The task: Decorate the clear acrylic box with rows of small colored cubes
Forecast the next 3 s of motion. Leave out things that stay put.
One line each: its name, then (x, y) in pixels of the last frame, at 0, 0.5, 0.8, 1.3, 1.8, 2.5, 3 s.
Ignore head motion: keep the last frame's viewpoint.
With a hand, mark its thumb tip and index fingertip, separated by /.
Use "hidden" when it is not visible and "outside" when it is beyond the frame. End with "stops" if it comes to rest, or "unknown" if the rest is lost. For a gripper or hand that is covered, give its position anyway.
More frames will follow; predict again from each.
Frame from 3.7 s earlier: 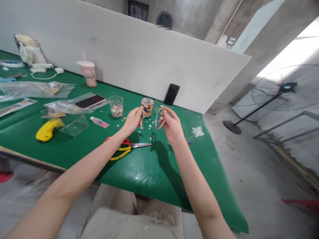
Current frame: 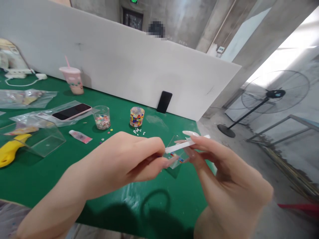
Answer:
white double-sided tape roll: (185, 145) (183, 147) (167, 156) (172, 153) (178, 140) (184, 149) (178, 147)
left hand: (164, 149)/(149, 164) (172, 167)/(159, 175) (165, 161)/(151, 173) (166, 146)/(151, 161) (172, 130)/(157, 150) (170, 130)/(163, 162) (174, 124)/(155, 163)
right hand: (187, 151)/(189, 138) (190, 147)/(194, 135) (200, 150)/(191, 140) (187, 138)/(179, 171) (167, 145)/(170, 149) (171, 153)/(169, 152) (169, 153)/(164, 149)

